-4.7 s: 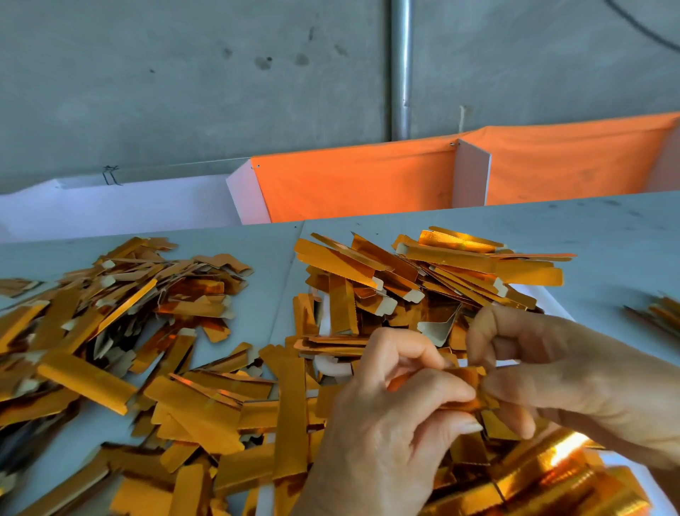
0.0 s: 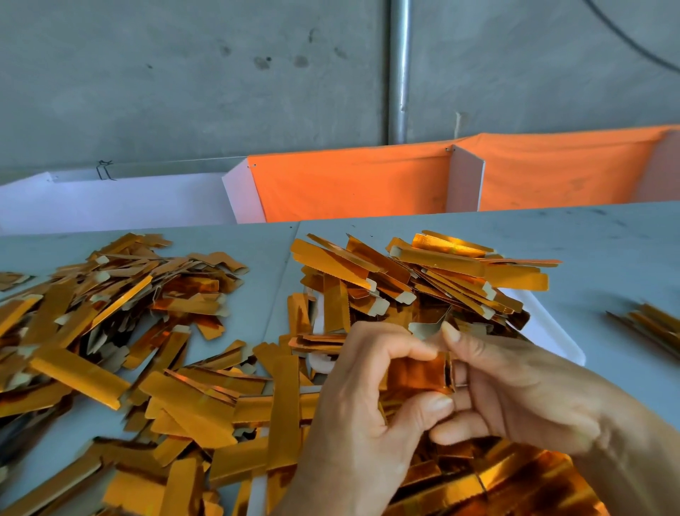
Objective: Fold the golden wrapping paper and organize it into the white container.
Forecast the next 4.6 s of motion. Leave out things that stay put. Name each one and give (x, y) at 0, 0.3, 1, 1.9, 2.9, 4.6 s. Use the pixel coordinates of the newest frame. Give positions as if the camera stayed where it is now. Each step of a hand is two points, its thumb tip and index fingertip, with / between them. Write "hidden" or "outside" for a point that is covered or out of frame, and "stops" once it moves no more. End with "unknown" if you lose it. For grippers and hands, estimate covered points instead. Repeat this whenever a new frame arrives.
left hand: (460, 399)/(449, 356) (452, 393)/(437, 362) (457, 401)/(433, 346) (464, 412)/(428, 368) (461, 411)/(436, 370) unknown

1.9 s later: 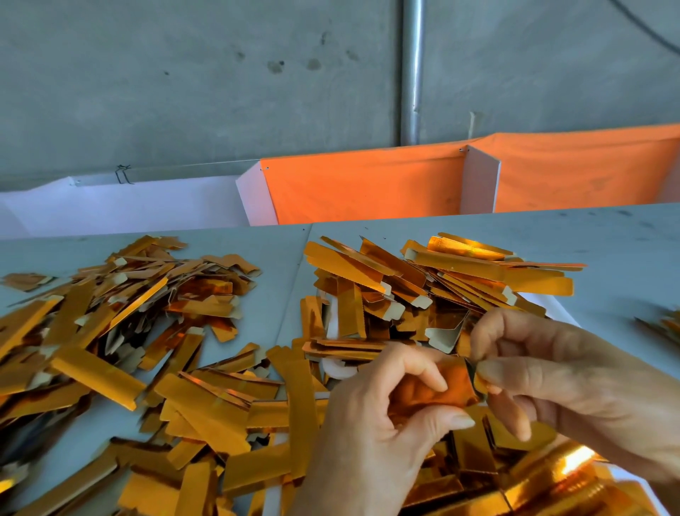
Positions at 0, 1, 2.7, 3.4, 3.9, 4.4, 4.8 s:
folded golden wrapping paper: (438, 387) (442, 390) hidden hidden (426, 344) (450, 370) (437, 366)
right hand: (501, 402)/(483, 375) (468, 400)/(469, 383) unknown

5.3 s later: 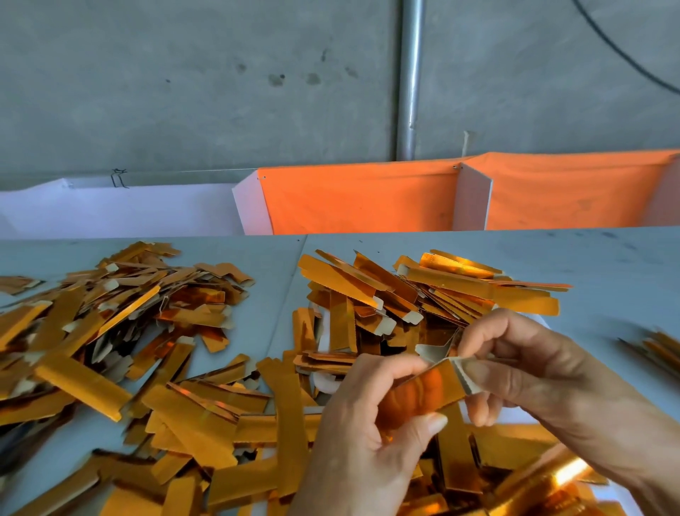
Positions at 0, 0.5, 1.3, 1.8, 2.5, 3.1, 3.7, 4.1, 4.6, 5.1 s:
folded golden wrapping paper: (425, 392) (427, 402) (412, 413) (417, 418) (420, 421) (417, 401) (412, 394) (414, 395) (419, 410) (419, 416)
left hand: (459, 417)/(448, 368) (463, 431)/(452, 366) (457, 430)/(447, 380) (464, 443)/(454, 381) (460, 442)/(439, 386) (457, 419)/(435, 382) (456, 418)/(435, 355) (448, 412)/(433, 365) (462, 429)/(453, 378) (463, 437)/(452, 379)
right hand: (472, 367)/(461, 363) (469, 388)/(465, 382) (457, 387)/(442, 392) (465, 420)/(452, 392) (458, 422)/(460, 406) (427, 404)/(427, 387) (419, 382)/(425, 387) (457, 352)/(438, 356) (468, 407)/(451, 385) (476, 410)/(444, 386)

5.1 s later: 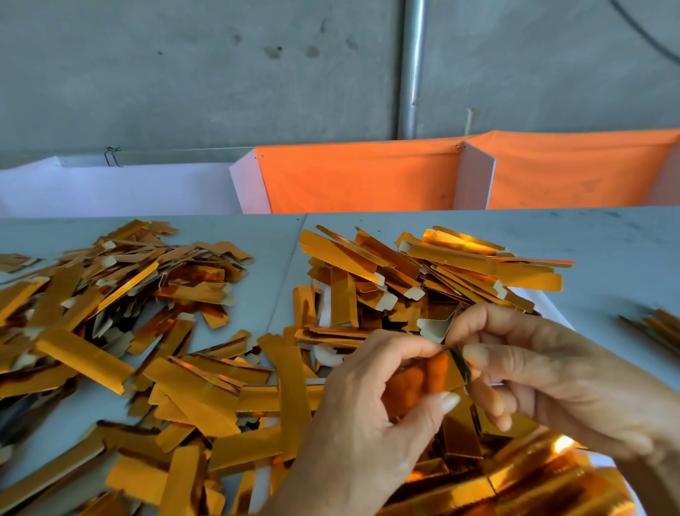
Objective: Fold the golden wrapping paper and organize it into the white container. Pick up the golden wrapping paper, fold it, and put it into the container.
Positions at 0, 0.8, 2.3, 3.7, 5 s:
folded golden wrapping paper: (423, 383) (423, 382) (432, 382) (482, 441) (482, 441)
left hand: (468, 403)/(457, 347) (460, 405)/(454, 352) (473, 406)/(454, 360) (490, 405)/(479, 371) (423, 284)/(425, 275)
right hand: (482, 375)/(448, 354) (449, 375)/(450, 363) (466, 363)/(450, 363) (484, 314)/(481, 328) (478, 304)/(473, 301)

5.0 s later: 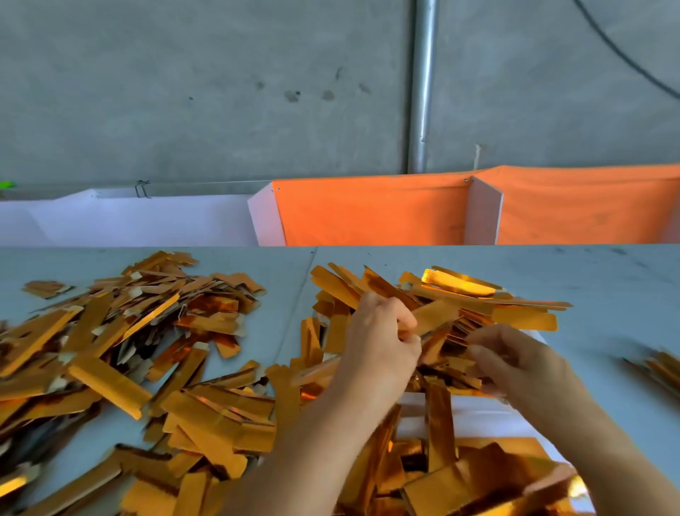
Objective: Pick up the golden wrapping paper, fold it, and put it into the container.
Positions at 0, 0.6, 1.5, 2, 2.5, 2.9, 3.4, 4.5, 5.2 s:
golden wrapping paper sleeve: (427, 318) (429, 332) (441, 342) (445, 349) (464, 397) (451, 382) (437, 370) (457, 378) (445, 382)
golden wrapping paper strip: hidden (462, 350) (460, 331) (465, 338) (450, 337) stops
left hand: (417, 325)/(418, 317) (452, 371)/(436, 351) (444, 388)/(457, 355) (464, 385)/(445, 351) (466, 398)/(493, 378) (451, 382)/(436, 371) (415, 425)/(426, 389) (476, 401)/(460, 326) (463, 398)/(443, 335)
right hand: (469, 345)/(463, 342) (459, 355)/(460, 335) (462, 371)/(457, 343) (453, 384)/(444, 366) (470, 331)/(468, 367) (469, 337)/(452, 337) (455, 341)/(432, 364) (474, 367)/(459, 370) (467, 385)/(451, 372)

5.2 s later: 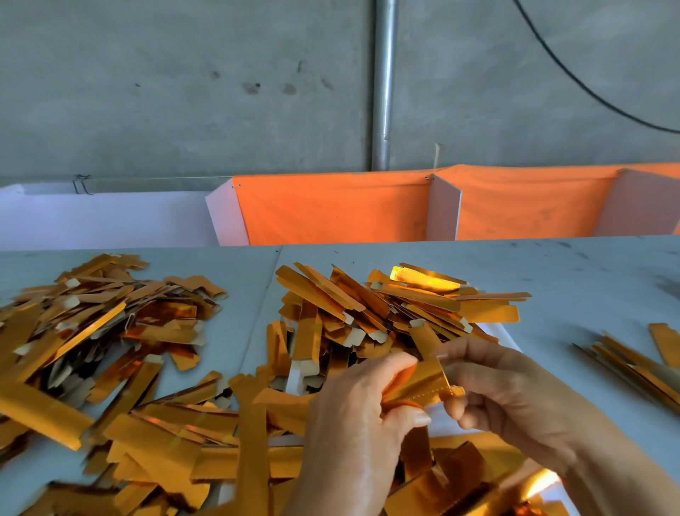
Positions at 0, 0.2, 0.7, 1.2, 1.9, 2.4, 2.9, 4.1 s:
golden wrapping paper sleeve: (420, 385) (421, 385) (427, 380) (426, 386) (428, 391) (431, 398) (426, 369) (444, 371)
left hand: (438, 401)/(416, 336) (438, 406)/(426, 367) (446, 400)/(425, 330) (448, 406)/(441, 351) (448, 427)/(430, 351) (437, 419)/(437, 362) (431, 394)/(444, 346) (435, 385)/(434, 336)
right hand: (442, 387)/(425, 374) (440, 369)/(438, 367) (456, 361)/(449, 364) (456, 415)/(427, 383) (445, 416)/(421, 407) (446, 421)/(424, 411) (464, 363)/(447, 349) (483, 354)/(459, 345)

